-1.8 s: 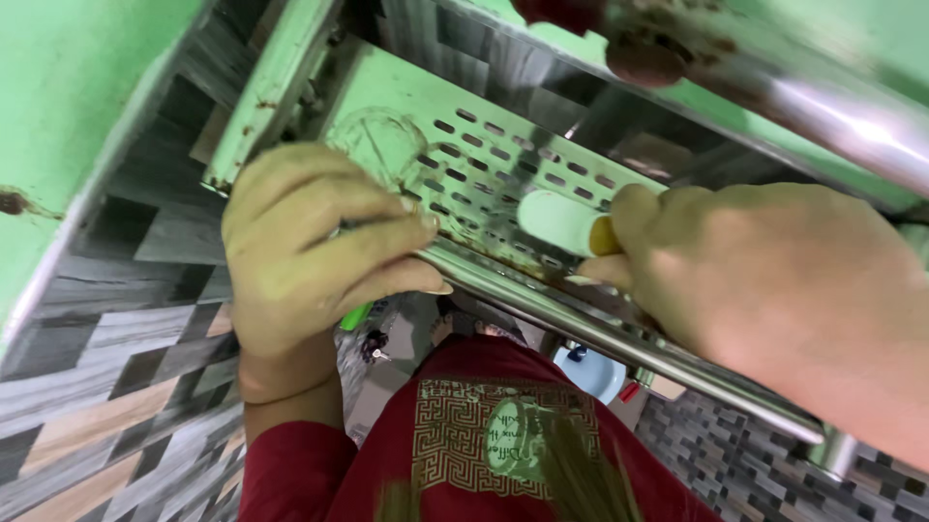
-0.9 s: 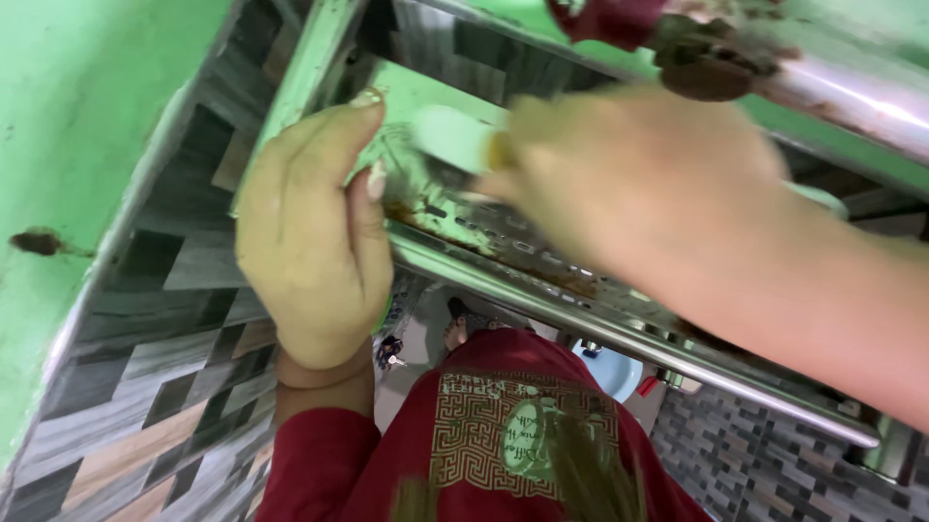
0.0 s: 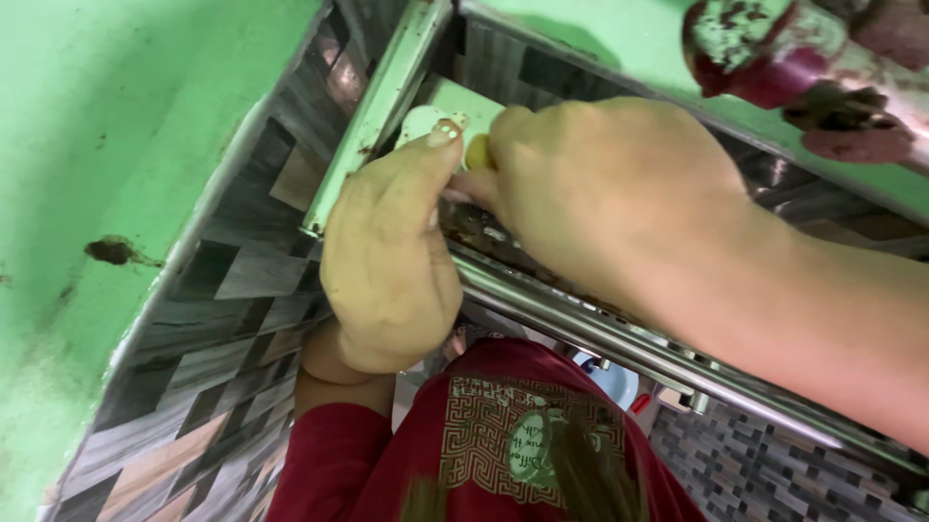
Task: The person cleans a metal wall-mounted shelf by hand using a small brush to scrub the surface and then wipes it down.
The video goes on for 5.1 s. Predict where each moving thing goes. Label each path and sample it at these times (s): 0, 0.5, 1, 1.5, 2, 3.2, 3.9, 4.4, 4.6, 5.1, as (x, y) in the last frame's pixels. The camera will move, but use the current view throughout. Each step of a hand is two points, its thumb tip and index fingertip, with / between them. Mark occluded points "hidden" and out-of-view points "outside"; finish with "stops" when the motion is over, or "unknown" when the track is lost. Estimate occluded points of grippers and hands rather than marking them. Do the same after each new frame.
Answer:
white scrub brush with yellow joint: (476, 151) (548, 194) (630, 216) (496, 79) (626, 206) (532, 154) (665, 226) (512, 164) (541, 181) (734, 275)
left hand: (424, 180)/(438, 135) (407, 163)/(415, 110) (428, 157)/(442, 117) (436, 164)/(455, 119) (420, 161)/(439, 106) (432, 158)/(453, 113) (446, 167)/(466, 120) (445, 161)/(463, 112) (428, 143)/(448, 101) (574, 267)/(553, 223)
right hand: (482, 192)/(545, 164) (558, 244)/(635, 209) (633, 261)/(707, 250) (499, 113)/(573, 102) (621, 276)/(713, 230) (536, 202)/(623, 158) (662, 282)/(740, 229) (517, 213)/(593, 162) (528, 223)/(583, 181) (747, 329)/(829, 292)

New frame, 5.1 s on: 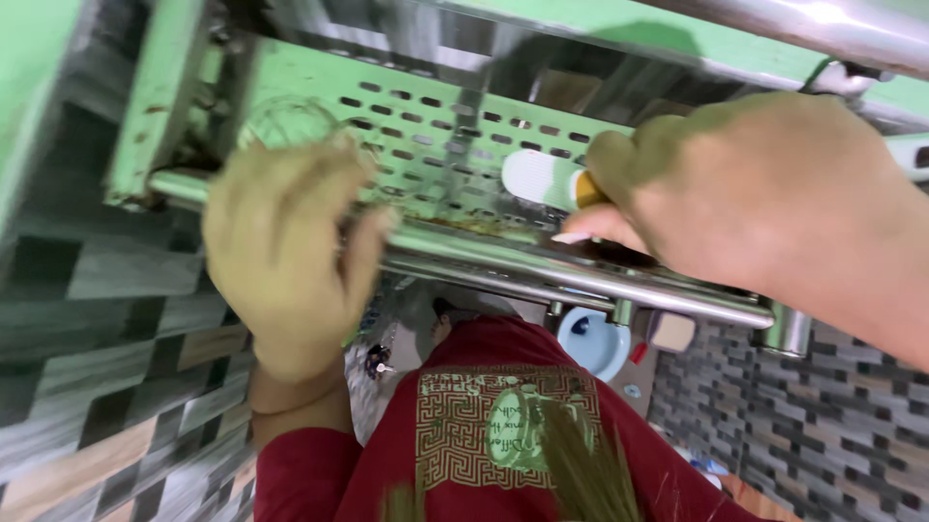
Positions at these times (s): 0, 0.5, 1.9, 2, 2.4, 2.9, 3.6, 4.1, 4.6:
white scrub brush with yellow joint: (579, 187) (705, 230) (675, 263) (625, 253) (593, 211) (727, 268) (554, 238) (389, 216) (327, 184)
left hand: (393, 210)/(357, 168) (558, 320)/(551, 267) (567, 329)/(503, 264) (569, 323)/(498, 258) (532, 294)/(432, 242) (523, 319)/(432, 250) (473, 321)/(343, 246) (299, 267)/(275, 255) (263, 259)/(234, 241)
right hand: (595, 238)/(672, 184) (711, 286)/(768, 238) (687, 313)/(737, 254) (658, 305)/(730, 257) (593, 259)/(672, 216) (741, 323)/(772, 234) (565, 285)/(625, 223) (392, 255)/(449, 211) (307, 222)/(393, 196)

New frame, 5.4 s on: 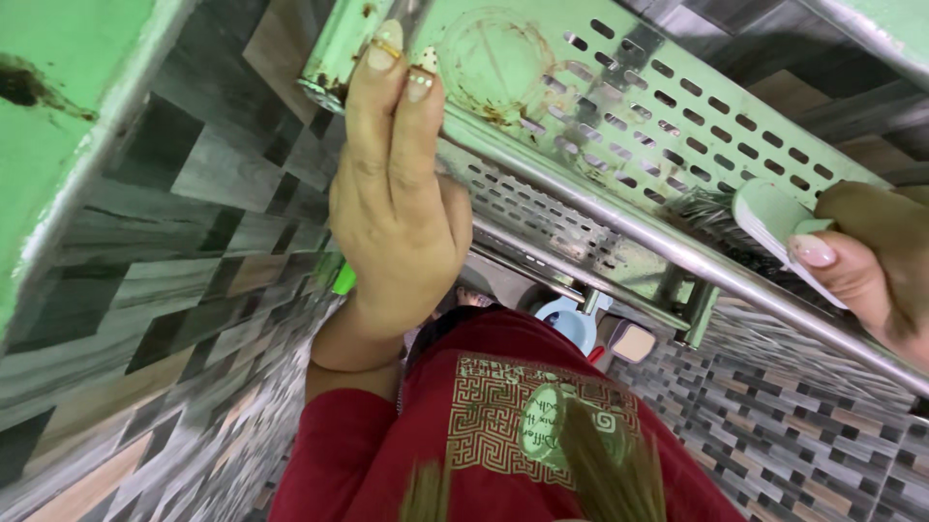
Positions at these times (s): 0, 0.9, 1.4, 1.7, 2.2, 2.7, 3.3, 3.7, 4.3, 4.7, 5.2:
white scrub brush with yellow joint: (806, 229) (576, 34) outside outside (769, 109) (917, 378) (753, 408) (743, 365) (751, 324) (689, 283) (663, 267)
steel wool scourer: hidden hidden (588, 92) (614, 115) (705, 164) (767, 358) (688, 390) (679, 346) (617, 277) (542, 266) (568, 297)
left hand: (406, 158)/(416, 89) (465, 152)/(466, 97) (453, 160)/(455, 94) (453, 172)/(457, 82) (604, 206)/(612, 136) (754, 350)/(708, 247) (706, 423)/(715, 355) (680, 359)/(677, 325) (606, 284)/(605, 269) (533, 279)/(528, 254) (560, 307)/(555, 290)
right hand: (778, 225)/(782, 239) (571, 101)/(676, 93) outside (599, 52)/(717, 22) (746, 101)/(809, 126) (810, 366)/outside (692, 426)/(729, 362) (723, 388)/(726, 329) (723, 327)/(749, 306) (689, 276)/(694, 248) (674, 283)/(661, 257)

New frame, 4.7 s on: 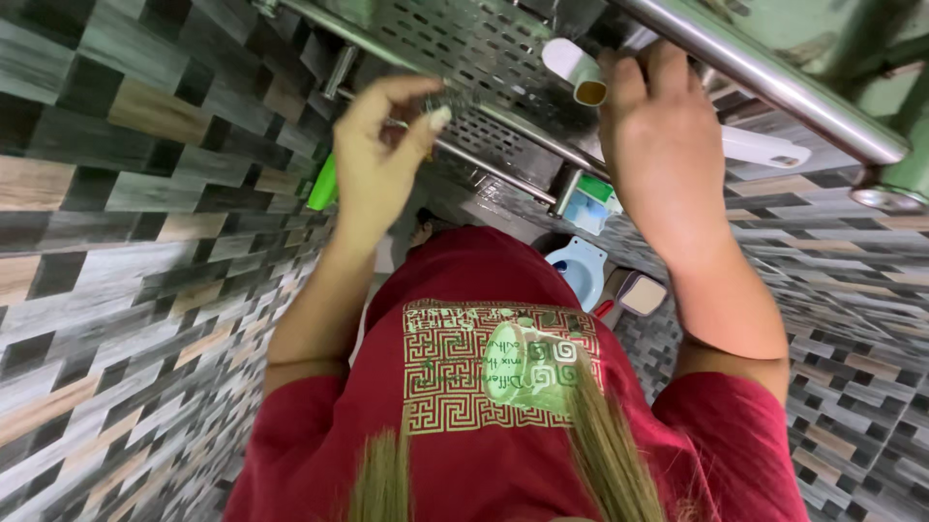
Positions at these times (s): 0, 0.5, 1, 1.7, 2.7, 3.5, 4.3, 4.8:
white scrub brush with yellow joint: (598, 90) (575, 79) (603, 88) (603, 88) (603, 88) (603, 88) (603, 88) (575, 71)
steel wool scourer: (450, 101) (486, 145) (536, 121) (515, 113) outside (466, 56) (593, 146) (634, 156)
left hand: (442, 118)/(433, 86) (479, 157)/(471, 135) (532, 131)/(527, 109) (464, 100)/(469, 59) (348, 69)/outside (371, 81)/(371, 7) (528, 131)/(538, 110) (571, 132)/(581, 82)
right hand: (615, 105)/(615, 60) (602, 120)/(585, 85) (552, 150)/(540, 101) (514, 126)/(531, 89) (377, 23)/outside (462, 84)/(479, 50) (577, 163)/(606, 142) (620, 177)/(631, 157)

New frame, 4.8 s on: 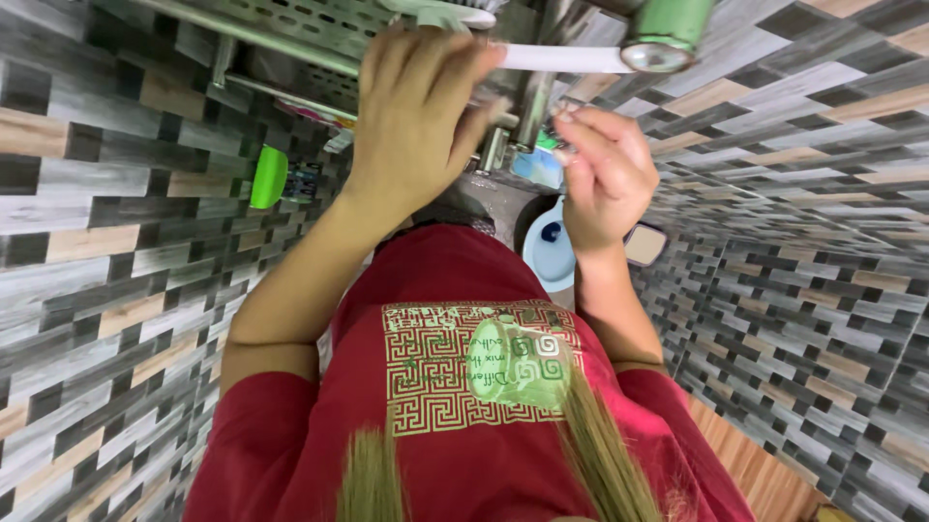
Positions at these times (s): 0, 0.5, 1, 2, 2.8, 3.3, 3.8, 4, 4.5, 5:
white scrub brush with yellow joint: (472, 41) (474, 66) (460, 60) (462, 57) (461, 54) (466, 49) (536, 122) (558, 137) (581, 148) (562, 132)
steel wool scourer: (563, 122) hidden hidden hidden hidden hidden (672, 19) outside outside outside
left hand: (493, 106)/(489, 50) (524, 136)/(510, 88) (541, 148)/(502, 104) (543, 142)/(506, 105) (545, 144)/(503, 107) (547, 140)/(514, 100) (548, 150)/(518, 111) (551, 152)/(518, 109) (547, 156)/(529, 106) (540, 150)/(517, 110)
right hand: (553, 145)/(559, 123) (612, 83)/(612, 75) (629, 55)/(635, 53) (620, 79)/(628, 75) (622, 65)/(626, 62) (615, 61)/(620, 58) outside outside outside outside

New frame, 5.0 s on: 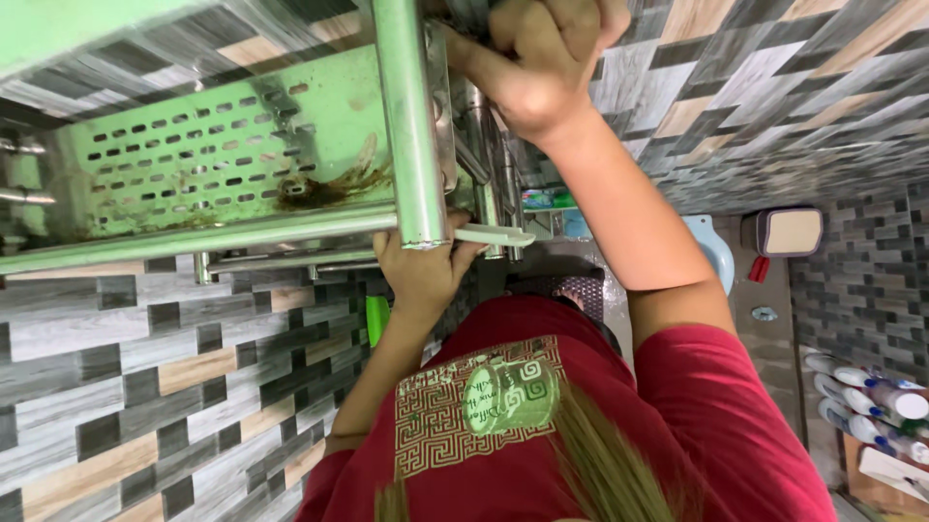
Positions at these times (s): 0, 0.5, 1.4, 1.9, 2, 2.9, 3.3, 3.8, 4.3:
white scrub brush with yellow joint: (476, 233) (470, 232) (402, 238) stops
steel wool scourer: (486, 29) (492, 55) outside outside outside hidden hidden outside hidden
left hand: (488, 243)/(461, 220) (458, 240)/(460, 207) (427, 145)/(424, 122) (397, 145)/(394, 102) (399, 144)/(404, 105) (411, 171)/(415, 130) (408, 165)/(417, 127) (408, 165)/(413, 129) (393, 162)/(398, 138)
right hand: (465, 55)/(446, 41) (487, 71)/(454, 47) (463, 115)/(436, 61) (468, 86)/(444, 11) (465, 87)/(438, 21) (478, 80)/(469, 21) (508, 118)/(472, 91) (495, 62)/(469, 23) (501, 120)/(474, 110)

